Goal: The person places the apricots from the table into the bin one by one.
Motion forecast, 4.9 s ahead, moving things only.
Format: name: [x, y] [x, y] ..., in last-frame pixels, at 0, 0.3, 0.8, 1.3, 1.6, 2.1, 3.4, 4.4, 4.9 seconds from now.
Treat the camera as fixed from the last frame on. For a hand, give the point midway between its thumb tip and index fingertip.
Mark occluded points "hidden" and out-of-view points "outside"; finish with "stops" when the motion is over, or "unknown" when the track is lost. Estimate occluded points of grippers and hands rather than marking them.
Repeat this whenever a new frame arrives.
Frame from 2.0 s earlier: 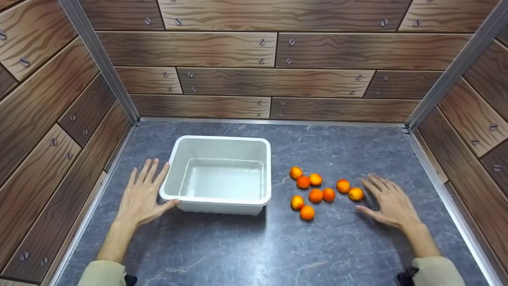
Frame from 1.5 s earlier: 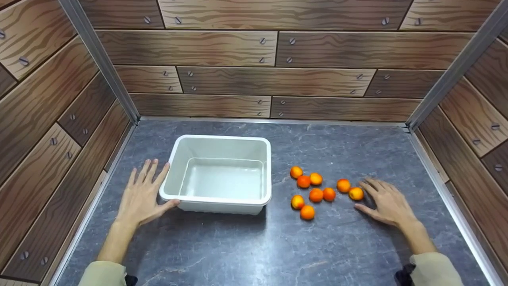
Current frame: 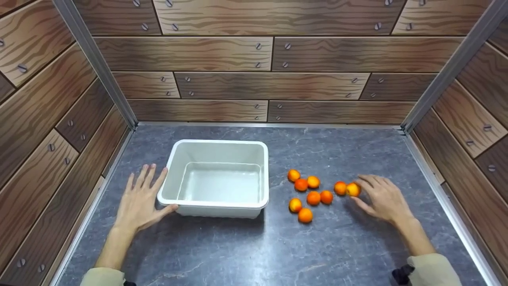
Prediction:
yellow-orange apricot: [353, 190] [345, 185] [329, 180] [311, 177] [298, 177] [278, 172] [236, 175] [190, 190] [190, 190]
right hand: [357, 192] [349, 186] [334, 182] [316, 180] [304, 179] [284, 175] [244, 178] [243, 179] [259, 177]

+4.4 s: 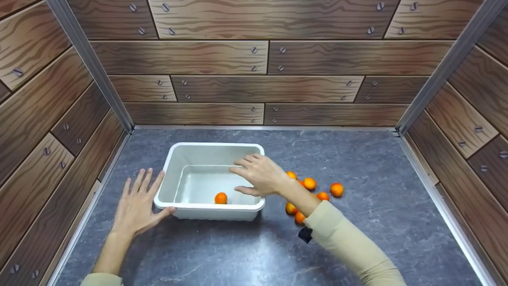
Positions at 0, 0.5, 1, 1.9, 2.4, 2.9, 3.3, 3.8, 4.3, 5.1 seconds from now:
right hand: [240, 181] [256, 179] [277, 180] [316, 185] [332, 189] [339, 191] stops

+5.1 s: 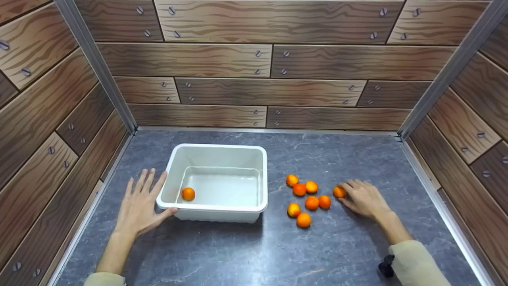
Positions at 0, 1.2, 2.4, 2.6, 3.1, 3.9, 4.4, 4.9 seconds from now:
orange apricot: [340, 191] [330, 183] [300, 172] [295, 171] [281, 170] [258, 171] [246, 178] [239, 181]
right hand: [344, 194] [335, 187] [305, 177] [300, 175] [287, 174] [265, 175] [253, 181] [246, 185]

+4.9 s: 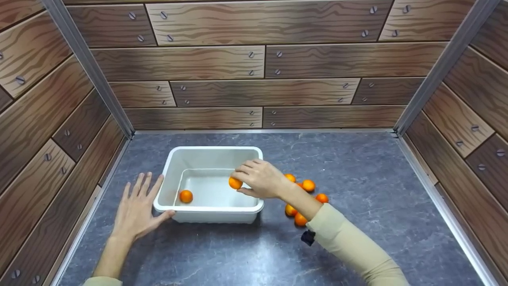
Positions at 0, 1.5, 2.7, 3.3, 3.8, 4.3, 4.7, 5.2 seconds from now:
orange apricot: [235, 182] [223, 204] stops
right hand: [243, 186] [244, 182] [276, 174] [287, 176] [290, 179] [291, 179] stops

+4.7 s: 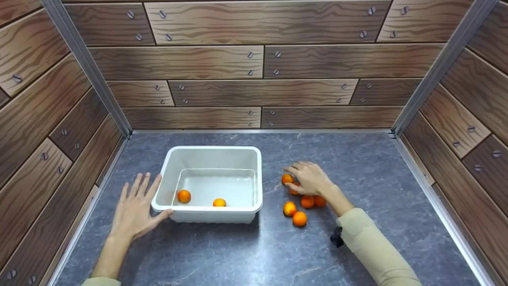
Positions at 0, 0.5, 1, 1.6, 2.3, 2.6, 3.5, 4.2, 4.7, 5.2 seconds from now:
orange apricot: [287, 180] [287, 180] [287, 180] [286, 180] [284, 173] [283, 169] [276, 162] [268, 161] [260, 163] [248, 171]
right hand: [291, 180] [292, 181] [291, 182] [291, 182] [288, 176] [287, 173] [281, 167] [273, 165] [265, 168] [254, 175]

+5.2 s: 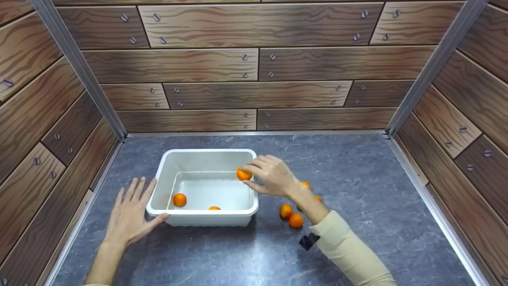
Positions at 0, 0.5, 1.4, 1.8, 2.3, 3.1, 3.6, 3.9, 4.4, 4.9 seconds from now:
orange apricot: [244, 173] [232, 182] [229, 188] [229, 189] [230, 207] stops
right hand: [250, 178] [238, 185] [235, 192] [235, 192] [241, 186] [263, 182] [278, 183] [283, 187] [292, 190] [295, 190]

